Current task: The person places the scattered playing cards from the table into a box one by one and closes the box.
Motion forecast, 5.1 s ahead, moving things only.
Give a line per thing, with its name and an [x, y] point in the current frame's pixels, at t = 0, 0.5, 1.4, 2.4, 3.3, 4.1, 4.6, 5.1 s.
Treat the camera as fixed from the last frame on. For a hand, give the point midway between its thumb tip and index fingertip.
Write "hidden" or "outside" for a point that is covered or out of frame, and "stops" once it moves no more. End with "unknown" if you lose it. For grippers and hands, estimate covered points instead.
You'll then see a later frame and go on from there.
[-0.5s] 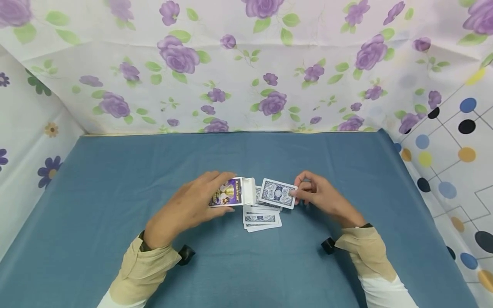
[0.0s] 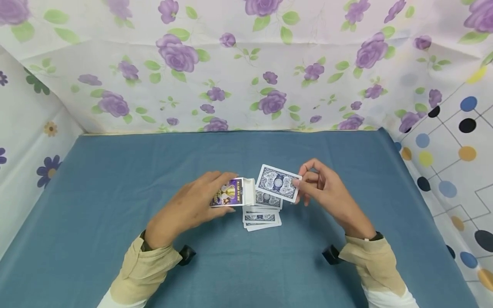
purple playing card box: [227, 192] [228, 194] [230, 196] [234, 199] [233, 199] [236, 202] [239, 204] [241, 206]
blue-backed playing card: [278, 183] [275, 184] [268, 198] [265, 200] [258, 199] [255, 202] [258, 204] [260, 208]
left hand: [233, 194] [234, 194] [236, 196] [240, 199] [239, 198] [242, 202] [243, 203] [245, 206]
right hand: [293, 179] [290, 181] [279, 190] [276, 190] [273, 187] [270, 196] [265, 201] [259, 199]

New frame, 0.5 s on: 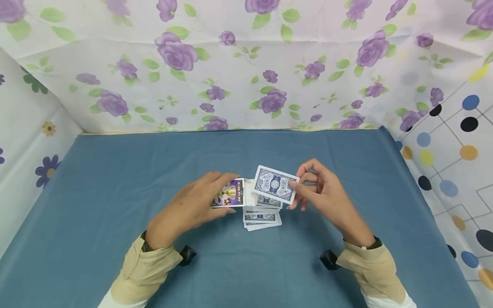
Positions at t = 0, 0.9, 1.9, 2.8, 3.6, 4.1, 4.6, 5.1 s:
purple playing card box: [228, 193] [230, 195] [234, 199] [233, 198] [236, 202] [239, 204] [241, 206] [244, 210]
blue-backed playing card: [275, 184] [268, 198] [266, 200] [258, 199] [255, 202] [258, 204] [260, 208] hidden
left hand: [234, 194] [236, 196] [240, 199] [239, 198] [242, 201] [243, 202] [245, 205] [249, 209]
right hand: [290, 181] [279, 190] [276, 190] [273, 187] [270, 196] [265, 201] [259, 198] [256, 203]

